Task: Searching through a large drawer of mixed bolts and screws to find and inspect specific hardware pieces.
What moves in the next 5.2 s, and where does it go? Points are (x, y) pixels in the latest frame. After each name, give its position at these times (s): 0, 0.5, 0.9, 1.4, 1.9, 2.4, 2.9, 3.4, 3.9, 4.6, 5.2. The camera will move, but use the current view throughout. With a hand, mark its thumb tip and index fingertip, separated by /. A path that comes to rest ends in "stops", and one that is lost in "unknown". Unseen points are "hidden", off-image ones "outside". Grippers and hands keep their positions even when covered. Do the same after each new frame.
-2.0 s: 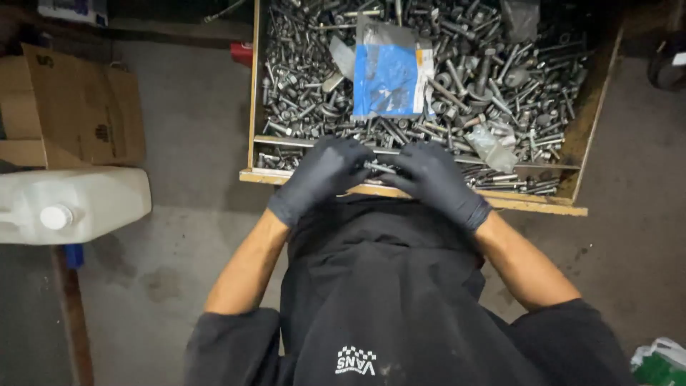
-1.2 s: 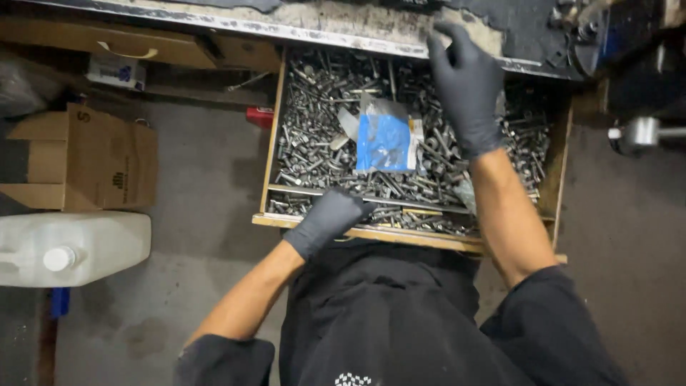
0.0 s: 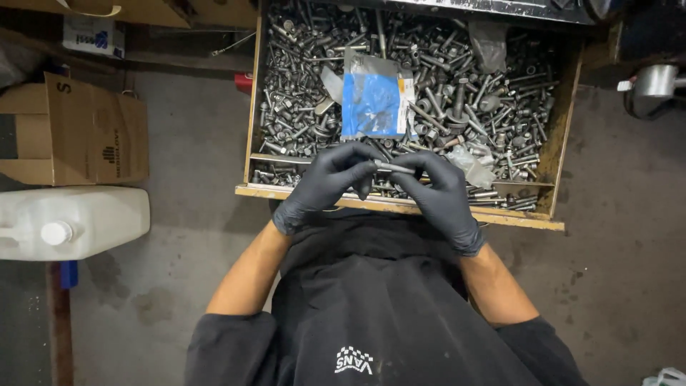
slim silver bolt: hidden hidden hidden (374, 185) (395, 179) hidden hidden hidden hidden hidden hidden
left hand: (373, 165)/(381, 157) (345, 181)/(347, 168) (346, 186)/(349, 183) (365, 185)/(361, 177) (386, 181)/(391, 164) outside (348, 184)/(346, 182) (365, 186)/(360, 185) (275, 174)/(277, 170) (327, 185)/(325, 178) (273, 166)/(280, 159)

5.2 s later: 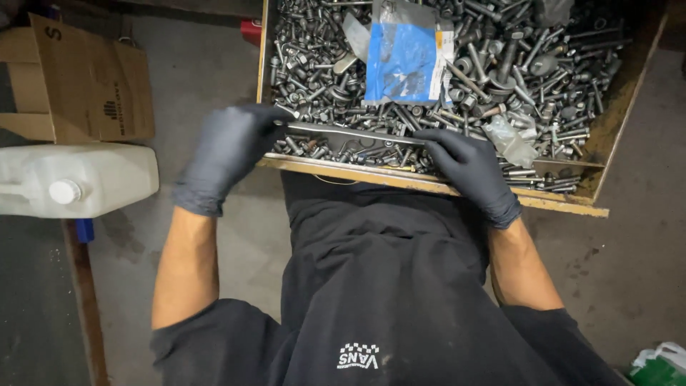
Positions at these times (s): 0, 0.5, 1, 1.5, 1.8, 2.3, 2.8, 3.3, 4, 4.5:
small steel screw: (281, 122) (304, 119) hidden hidden hidden hidden hidden hidden hidden hidden
short silver bolt: hidden hidden hidden hidden hidden hidden hidden (338, 125) (361, 142) (358, 139)
left hand: (288, 132)/(295, 124) (307, 126)/(312, 121) (350, 198)/(351, 158) (303, 158)/(305, 132) (311, 147)/(307, 151) (317, 143)/(315, 145) (335, 157)/(341, 148) (332, 126)/(335, 115) (360, 151)/(354, 135) (364, 147)/(365, 135)
right hand: (429, 144)/(414, 135) (420, 147)/(407, 138) (372, 196)/(363, 144) (394, 171)/(389, 151) (378, 158)/(373, 152) (363, 156)/(368, 157) (368, 154)/(366, 155) (379, 156)/(380, 159) (393, 159)/(394, 142) (364, 145)/(360, 134)

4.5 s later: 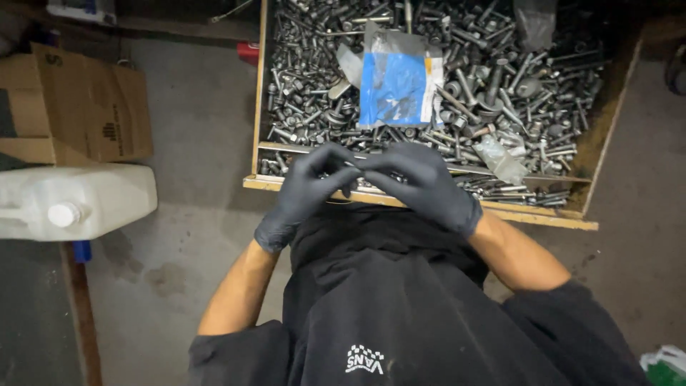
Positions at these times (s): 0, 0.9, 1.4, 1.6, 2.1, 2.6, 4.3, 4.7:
left hand: (358, 171)/(358, 160) (322, 166)/(331, 161) (353, 168)/(361, 170) (360, 165)/(364, 168) (375, 172)/(376, 170) (375, 172)/(376, 166) unknown
right hand: (358, 172)/(353, 162) (376, 114)/(370, 109) (396, 156)/(385, 147) (389, 157)/(380, 148) (408, 161)/(399, 152) (415, 162)/(406, 153) unknown

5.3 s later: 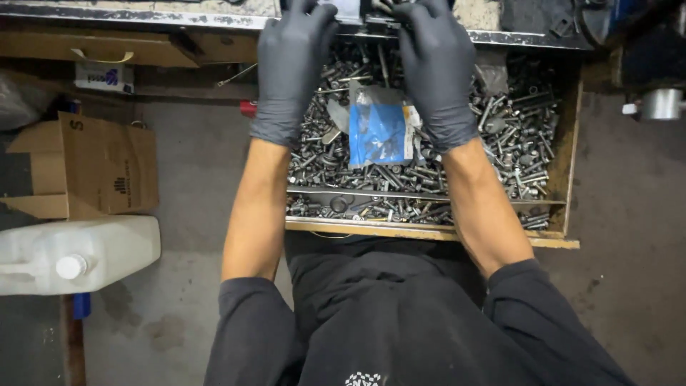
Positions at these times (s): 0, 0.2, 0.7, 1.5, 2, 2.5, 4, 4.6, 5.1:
left hand: (333, 23)/(329, 9) (334, 25)/(329, 9) (330, 204)/(336, 199) (353, 204)/(349, 212) (356, 204)/(353, 212) (353, 203)/(356, 202) (334, 208)/(340, 212) (359, 211)/(361, 216) (362, 205)/(351, 213)
right hand: (406, 25)/(399, 12) (401, 48)/(403, 16) (378, 204)/(377, 203) (375, 209)/(372, 202) (399, 194)/(398, 184) (376, 216)/(374, 204) (396, 214)/(387, 211) (411, 219)/(396, 210) (414, 215)/(404, 209)

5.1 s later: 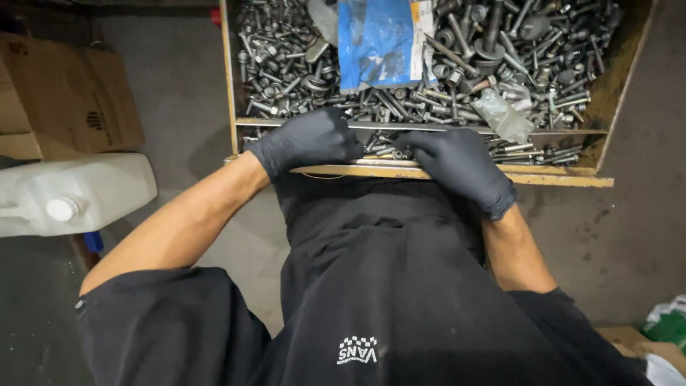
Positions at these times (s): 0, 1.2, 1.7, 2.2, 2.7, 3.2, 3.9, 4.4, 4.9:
small hex bolt: hidden hidden hidden (383, 140) (353, 133) hidden hidden hidden hidden
left hand: (355, 141)/(342, 152) (357, 141)/(349, 149) (370, 146)/(350, 145) (359, 140)/(363, 133) (319, 143)/(325, 136) (317, 141)/(321, 129) (351, 157)/(352, 143) (348, 143)/(341, 147) (364, 155)/(361, 145)
right hand: (417, 152)/(405, 144) (385, 147)/(379, 140) (381, 154)/(380, 136) (384, 144)/(378, 144) (358, 124)/(352, 146) (364, 59)/(342, 63) (405, 146)/(396, 141) stops

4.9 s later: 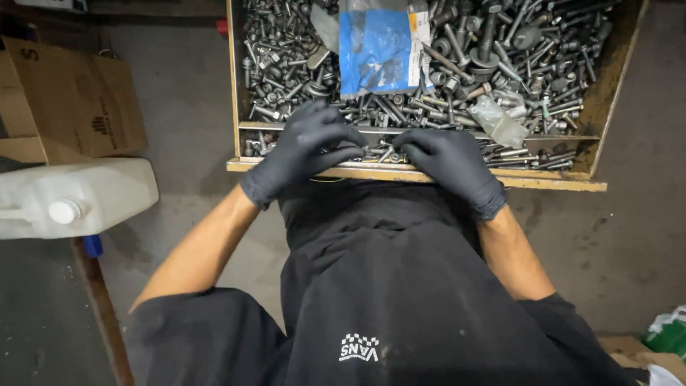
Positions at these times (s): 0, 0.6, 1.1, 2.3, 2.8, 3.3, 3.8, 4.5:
silver flange bolt: hidden hidden hidden hidden hidden hidden (415, 163) (438, 172)
right hand: (405, 147)/(396, 141) (413, 148)/(402, 139) (405, 152)/(398, 145) (395, 174)/(399, 151) (449, 132)/(445, 110) (445, 134)/(440, 109) (408, 169)/(413, 144) (445, 169)/(450, 155)

